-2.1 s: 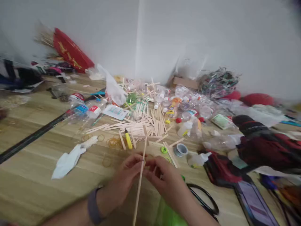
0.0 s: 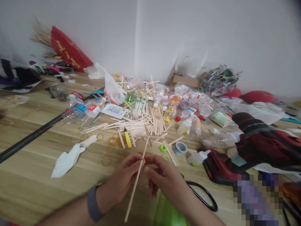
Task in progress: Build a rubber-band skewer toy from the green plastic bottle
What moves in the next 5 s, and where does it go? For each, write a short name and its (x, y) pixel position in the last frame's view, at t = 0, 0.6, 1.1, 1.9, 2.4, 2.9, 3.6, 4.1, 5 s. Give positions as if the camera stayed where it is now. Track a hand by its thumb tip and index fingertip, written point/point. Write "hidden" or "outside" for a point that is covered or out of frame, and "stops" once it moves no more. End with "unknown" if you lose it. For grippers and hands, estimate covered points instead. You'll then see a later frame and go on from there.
left hand: (146, 161)/(147, 164) (144, 160)/(143, 162) (144, 159)/(142, 163) (140, 164)/(144, 163) (139, 164)/(140, 167) (135, 162)/(140, 166) (138, 162)/(138, 164) (137, 161)/(137, 161) unknown
right hand: (141, 166)/(141, 165) (135, 175)/(139, 192) (134, 184)/(136, 194) (133, 188)/(141, 198) (131, 194)/(142, 204) (132, 195)/(142, 205) (131, 190)/(140, 200) (129, 191)/(139, 203) (134, 188)/(143, 200)

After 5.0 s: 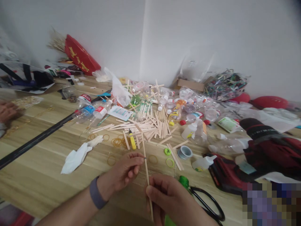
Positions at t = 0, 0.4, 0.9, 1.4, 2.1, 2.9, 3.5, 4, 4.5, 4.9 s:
wooden skewer with stick propeller and rubber band: (147, 171) (147, 169) (144, 170) (144, 171) (138, 167) (139, 166) (139, 167) (140, 168) (142, 169) (143, 169)
right hand: (140, 187)/(148, 200) (140, 185)/(149, 198) (139, 193)/(147, 201) (141, 197)/(145, 203) (139, 192)/(145, 199) (142, 187)/(150, 196) (143, 187)/(151, 197) (148, 183)/(147, 186) (149, 168)/(149, 174) (142, 173)/(142, 173)

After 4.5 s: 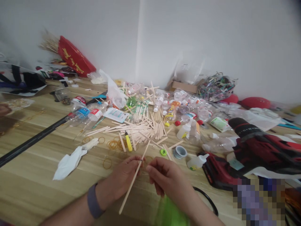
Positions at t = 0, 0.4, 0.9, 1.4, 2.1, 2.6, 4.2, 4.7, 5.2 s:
wooden skewer with stick propeller and rubber band: (138, 170) (139, 170) (139, 170) (140, 173) (142, 176) (141, 174) stops
green plastic bottle: (172, 212) (172, 212) (172, 212) (172, 212) (172, 212) (172, 212) (172, 212) (172, 212) (170, 199)
left hand: (142, 162)/(145, 165) (146, 164)/(147, 166) (146, 165)/(149, 167) (147, 169)/(148, 171) (146, 172)/(145, 173) (145, 169)/(144, 169) (148, 167)/(145, 166) (146, 166)/(145, 167) (146, 166)/(145, 166)
right hand: (144, 169)/(145, 175) (138, 174)/(138, 174) (143, 176)/(146, 184) (143, 177)/(146, 187) (145, 179)/(146, 186) (144, 186)/(146, 191) unknown

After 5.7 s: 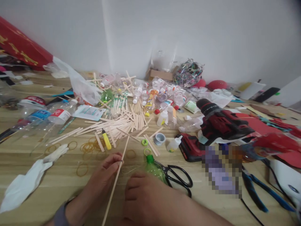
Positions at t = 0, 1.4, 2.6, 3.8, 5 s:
green plastic bottle: (154, 183) (162, 194) stops
left hand: (123, 162)/(122, 163) (120, 161)/(117, 157) stops
right hand: outside/(131, 216) (268, 186)/(241, 176) (231, 153)/(219, 159) (234, 155)/(220, 162) (233, 155)/(220, 159)

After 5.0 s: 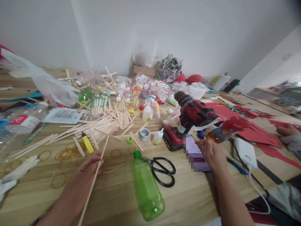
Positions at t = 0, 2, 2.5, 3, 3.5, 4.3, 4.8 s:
wooden skewer with stick propeller and rubber band: (97, 171) (96, 172) (97, 171) (96, 172) (75, 165) (21, 160) outside
green plastic bottle: (147, 186) (147, 186) (147, 186) (139, 194) (129, 202) (156, 191) (148, 201)
left hand: (103, 166)/(100, 158) (104, 166)/(99, 158) (102, 166)/(99, 159) (102, 164)/(101, 159) (84, 149)/(81, 151) (39, 144)/(29, 151) unknown
right hand: (205, 139)/(197, 144) (232, 153)/(211, 155) (133, 174)/(139, 154) (130, 186)/(128, 157) (125, 211)/(122, 163) (155, 202)/(136, 161) (150, 219)/(128, 171)

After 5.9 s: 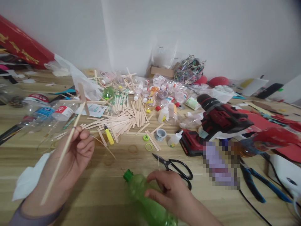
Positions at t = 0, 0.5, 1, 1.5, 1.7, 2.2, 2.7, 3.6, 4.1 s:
wooden skewer with stick propeller and rubber band: (67, 144) (95, 151) (109, 160) (108, 153) (111, 152) (118, 154) (121, 155) (126, 156) (126, 157)
green plastic bottle: (150, 200) (154, 199) (157, 177) (157, 174) (159, 185) (155, 193) (152, 198) (164, 187) (162, 183)
left hand: (83, 130)/(76, 135) (104, 138)/(100, 147) (116, 147)/(111, 150) (115, 141)/(111, 145) (115, 140)/(112, 142) (123, 143)/(117, 143) unknown
right hand: (142, 193)/(146, 187) (169, 166)/(172, 169) (150, 189)/(148, 156) (158, 186)/(152, 155) (163, 199)/(151, 163) (161, 208)/(146, 170) (158, 219)/(142, 176) (174, 202)/(154, 167) (163, 192)/(152, 161)

